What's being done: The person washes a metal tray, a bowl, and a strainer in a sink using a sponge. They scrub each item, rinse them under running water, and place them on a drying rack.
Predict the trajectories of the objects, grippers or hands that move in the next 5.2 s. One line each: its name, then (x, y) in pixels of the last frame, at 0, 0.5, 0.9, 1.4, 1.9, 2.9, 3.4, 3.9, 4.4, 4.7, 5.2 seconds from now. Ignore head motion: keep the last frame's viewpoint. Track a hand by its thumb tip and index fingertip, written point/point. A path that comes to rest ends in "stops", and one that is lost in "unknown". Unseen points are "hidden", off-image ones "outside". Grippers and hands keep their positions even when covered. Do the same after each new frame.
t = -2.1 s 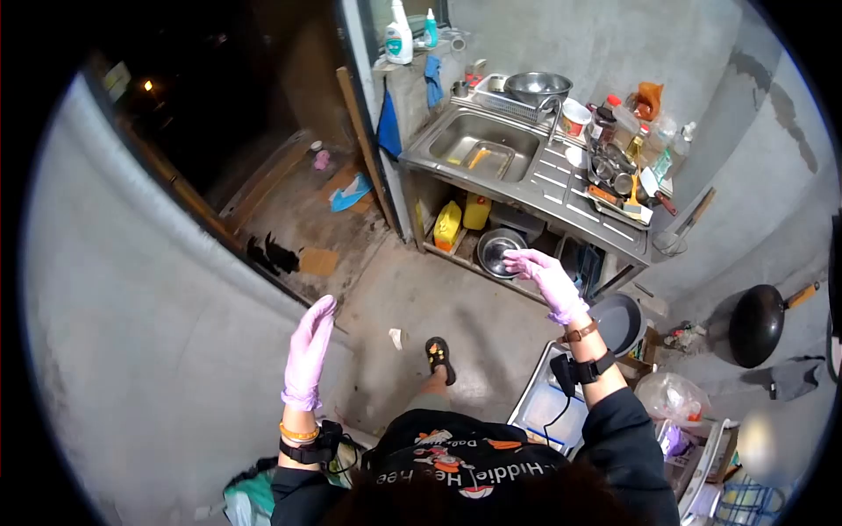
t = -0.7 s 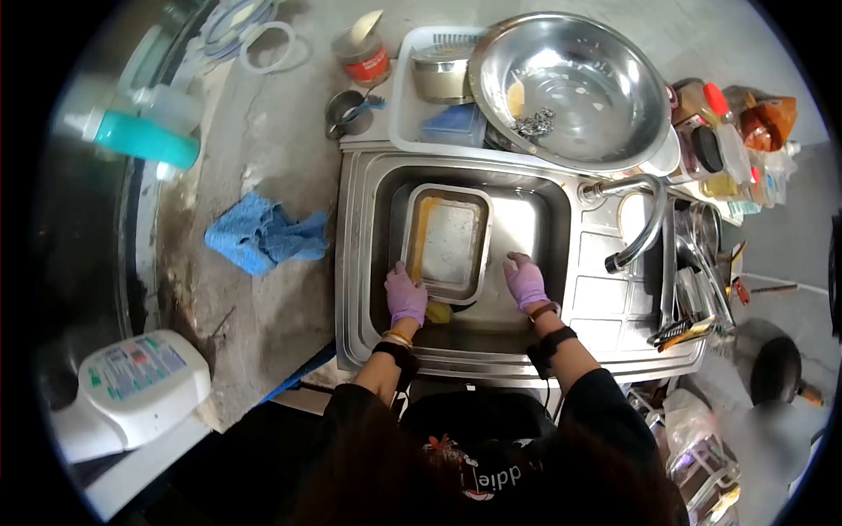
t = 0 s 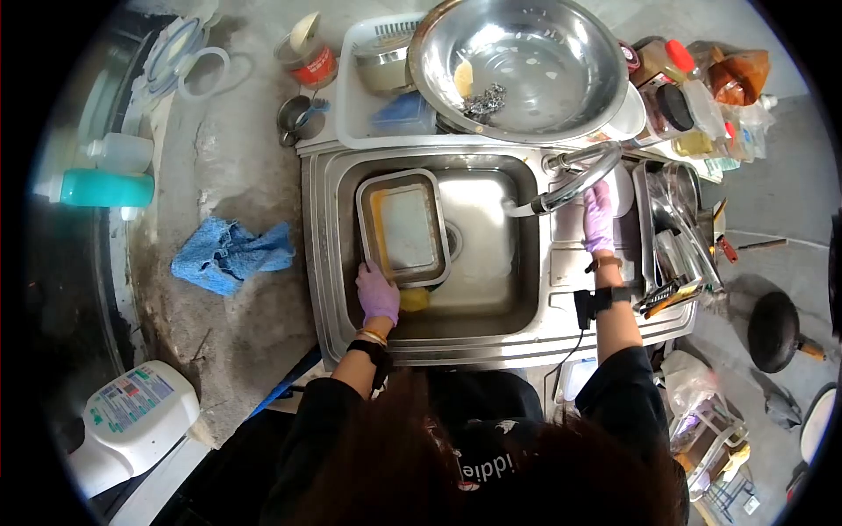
rectangular metal tray: (403, 227) (411, 232) (411, 232) (410, 231) (429, 226) (449, 234) (450, 229) (456, 224) (468, 226) (464, 244) (419, 256)
yellow dishcloth: (413, 300) (413, 300) (413, 300) (413, 300) (413, 300) (413, 300) (413, 300) (413, 300) (387, 298) (438, 308) (438, 308)
left hand: (387, 278)/(368, 259) (444, 305)/(443, 300) (424, 305)/(423, 300) (383, 275)/(357, 268) (394, 269)/(386, 265) (422, 271)/(409, 270) (420, 264)/(410, 263) (414, 262)/(407, 258) (398, 293)/(393, 293) (400, 265)/(391, 259) (386, 260)/(375, 252)
right hand: (587, 184)/(586, 173) (474, 277)/(472, 257) (477, 274)/(480, 257) (473, 254)/(478, 241) (475, 244)/(472, 239) (485, 252)/(494, 250) (489, 252)/(503, 245) (488, 253)/(500, 250) (495, 250)/(503, 235) (505, 257)/(501, 243) (463, 273)/(455, 255)

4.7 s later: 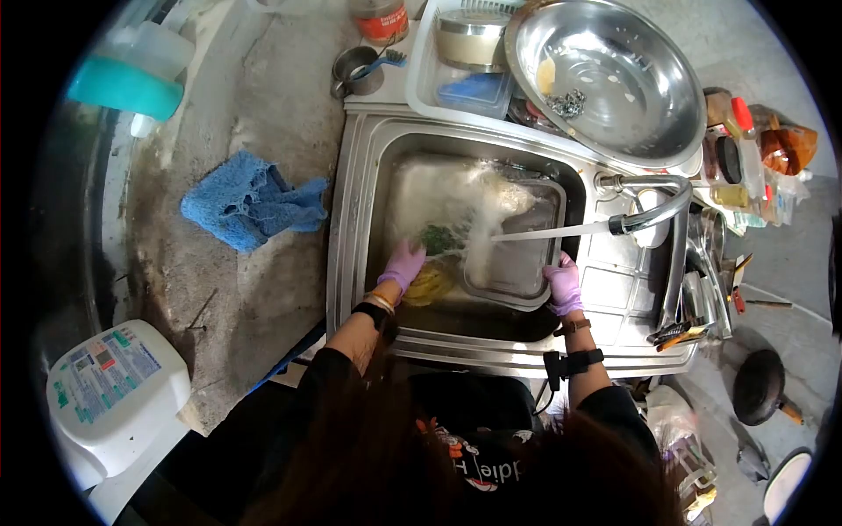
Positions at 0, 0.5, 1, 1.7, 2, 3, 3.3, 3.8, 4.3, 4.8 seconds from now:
rectangular metal tray: (507, 243) (458, 246) (448, 235) (456, 250) (460, 250) (443, 245) (446, 245) (444, 242) (459, 238) (465, 219)
rectangular metal tray: (529, 241) (518, 244) (507, 222) (526, 219) (526, 219) (515, 218) (526, 225) stops
left hand: (429, 251)/(418, 243) (420, 243)/(409, 233) (411, 240)/(400, 231) (416, 247)/(406, 245) (422, 249)/(408, 250) (415, 261)/(399, 265) (418, 268)/(405, 272) (414, 262)/(404, 264) (423, 255)/(419, 259) (441, 243)/(436, 242)
right hand: (542, 265)/(540, 250) (495, 272)/(489, 252) (523, 258)/(529, 247) (495, 280)/(495, 260) (494, 276)/(493, 245) (493, 258)/(491, 249) (624, 217)/(643, 207) (636, 187)/(635, 183) (642, 192)/(643, 177) (442, 306)/(431, 291)

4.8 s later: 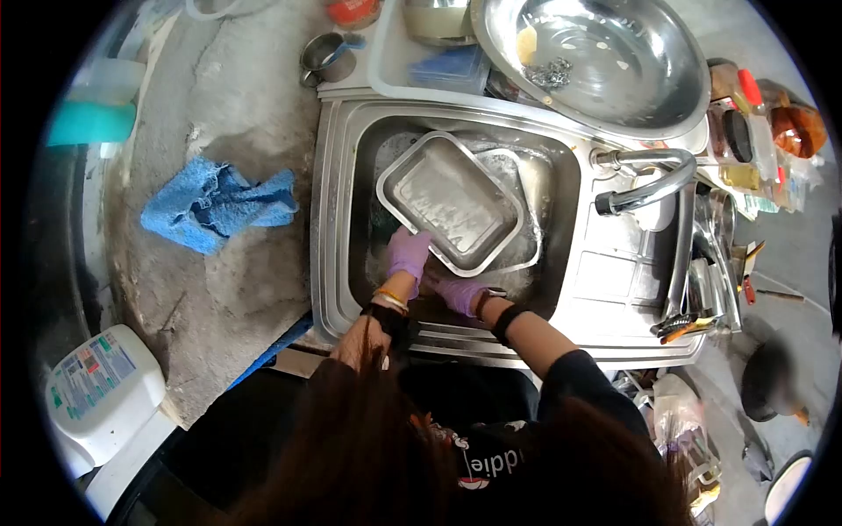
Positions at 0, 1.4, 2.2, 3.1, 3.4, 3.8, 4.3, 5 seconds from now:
rectangular metal tray: (450, 203) (457, 230) (376, 226) (415, 216) (403, 197) stops
rectangular metal tray: (514, 210) (514, 210) (514, 210) (501, 213) (524, 226) stops
large steel bowl: (589, 58) (589, 58) (589, 58) (589, 58) (596, 39) (575, 41) (419, 254) (449, 235)
steel wool scrubber: (549, 75) (549, 75) (549, 75) (549, 75) (549, 75) (498, 74) (390, 283) (451, 221)
yellow dishcloth: hidden (470, 227) (533, 192) (519, 242) (525, 260) (517, 252) (507, 280) (507, 280)
left hand: (426, 229)/(422, 228) (430, 238)/(425, 205) (349, 250)/(324, 217) (399, 204)/(376, 189) (522, 41)/(516, 49) (453, 106)/(460, 106) (364, 316)/(362, 307) (416, 306)/(379, 257)
right hand: (432, 294)/(420, 278) (431, 224)/(431, 208) (519, 213)/(515, 194) (540, 239)/(533, 214) (537, 265)/(536, 230) (530, 253)/(530, 233) (430, 278)/(420, 257) (465, 250)/(462, 217)

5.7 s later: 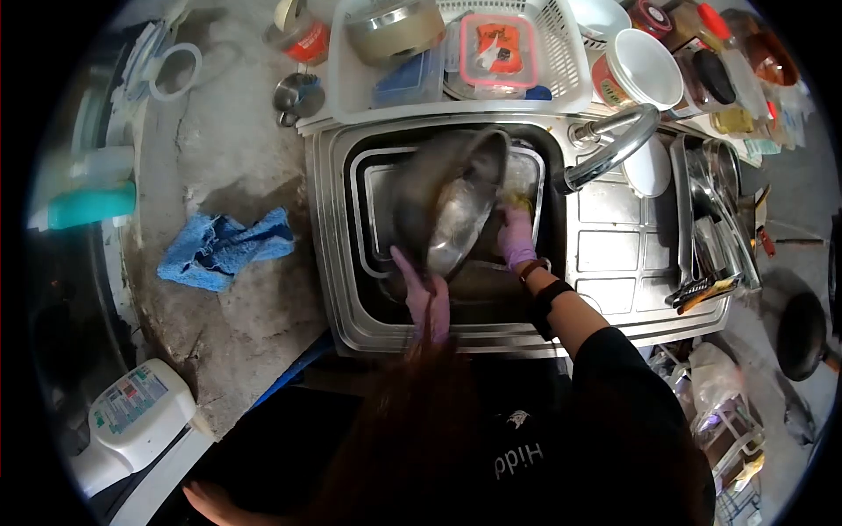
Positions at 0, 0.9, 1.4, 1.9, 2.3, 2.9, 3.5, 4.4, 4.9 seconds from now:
large steel bowl: (450, 208) (483, 226) (478, 230) stops
left hand: (437, 275)/(392, 246) (436, 265)/(423, 256) (434, 277)/(428, 272) (434, 275)/(428, 274) (433, 282)/(430, 280) (434, 286)/(417, 264) (431, 275)/(412, 251) (418, 267)/(410, 260) (432, 277)/(425, 277)
right hand: (491, 224)/(489, 214) (455, 289)/(446, 273) (486, 275)/(475, 256) (476, 254)/(474, 254) (465, 269)/(462, 265) (470, 275)/(468, 271) (487, 259)/(491, 257) (483, 278)/(487, 263) (461, 302)/(457, 288)

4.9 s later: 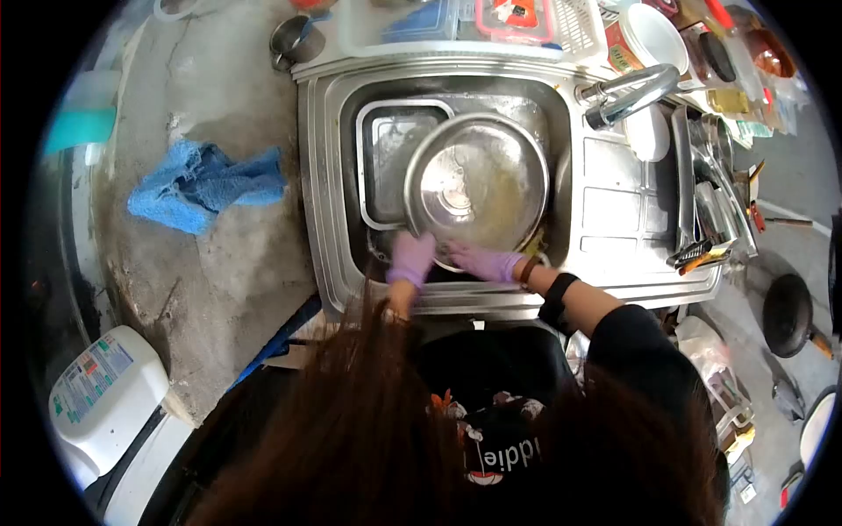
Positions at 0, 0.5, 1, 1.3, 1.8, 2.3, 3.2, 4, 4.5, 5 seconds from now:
steel wool scrubber: hidden hidden hidden hidden hidden (495, 217) (477, 250) hidden hidden (478, 233)
left hand: (433, 230)/(423, 232) (427, 216)/(411, 216) (416, 215)/(410, 212) (420, 228)/(411, 226) (420, 218)/(414, 218) (419, 224)/(414, 227) (436, 238)/(434, 235) (428, 234)/(417, 224) (410, 211)/(405, 217) (434, 234)/(415, 225)
right hand: (463, 259)/(457, 245) (488, 252)/(481, 239) (475, 261)/(467, 248) (466, 270)/(460, 256) (508, 212)/(499, 190) (496, 225)/(499, 215) (478, 264)/(473, 253) (475, 247)/(471, 240) (483, 247)/(472, 235) (481, 244)/(476, 231)

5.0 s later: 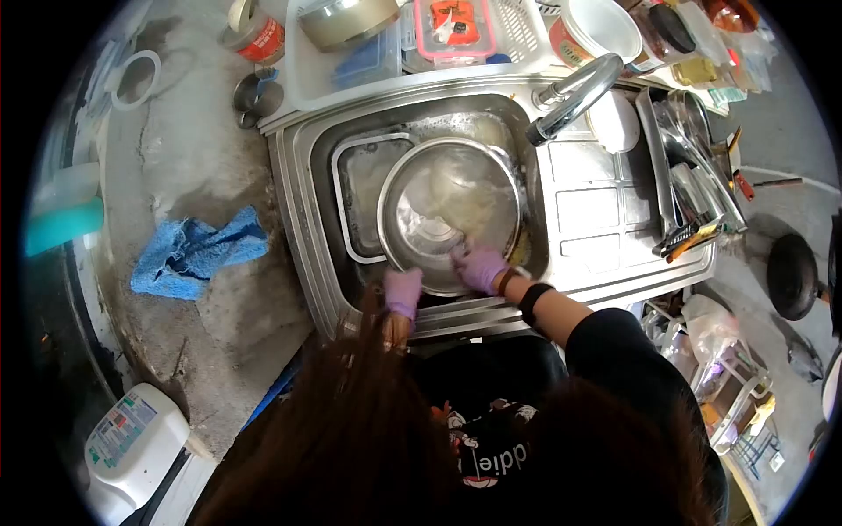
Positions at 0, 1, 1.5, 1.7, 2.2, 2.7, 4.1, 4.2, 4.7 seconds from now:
large steel bowl: (449, 216) (427, 229) (412, 200) (403, 204) (379, 225) (368, 231) (368, 222) (364, 222) (372, 204)
steel wool scrubber: (459, 252) hidden hidden hidden (460, 195) hidden hidden hidden hidden
left hand: (415, 261)/(397, 254) (353, 229)/(328, 197) (349, 255)/(348, 236) (453, 226)/(436, 204) (337, 242)/(359, 232) (316, 245)/(338, 239) (302, 240)/(319, 239) (303, 240)/(321, 234) (312, 223)/(329, 215)
right hand: (463, 263)/(458, 251) (510, 235)/(510, 207) (480, 194)/(477, 182) (442, 208)/(439, 199) (467, 196)/(458, 176) (380, 203)/(371, 174) (420, 182)/(424, 161) (415, 223)/(420, 190) (436, 239)/(429, 236)

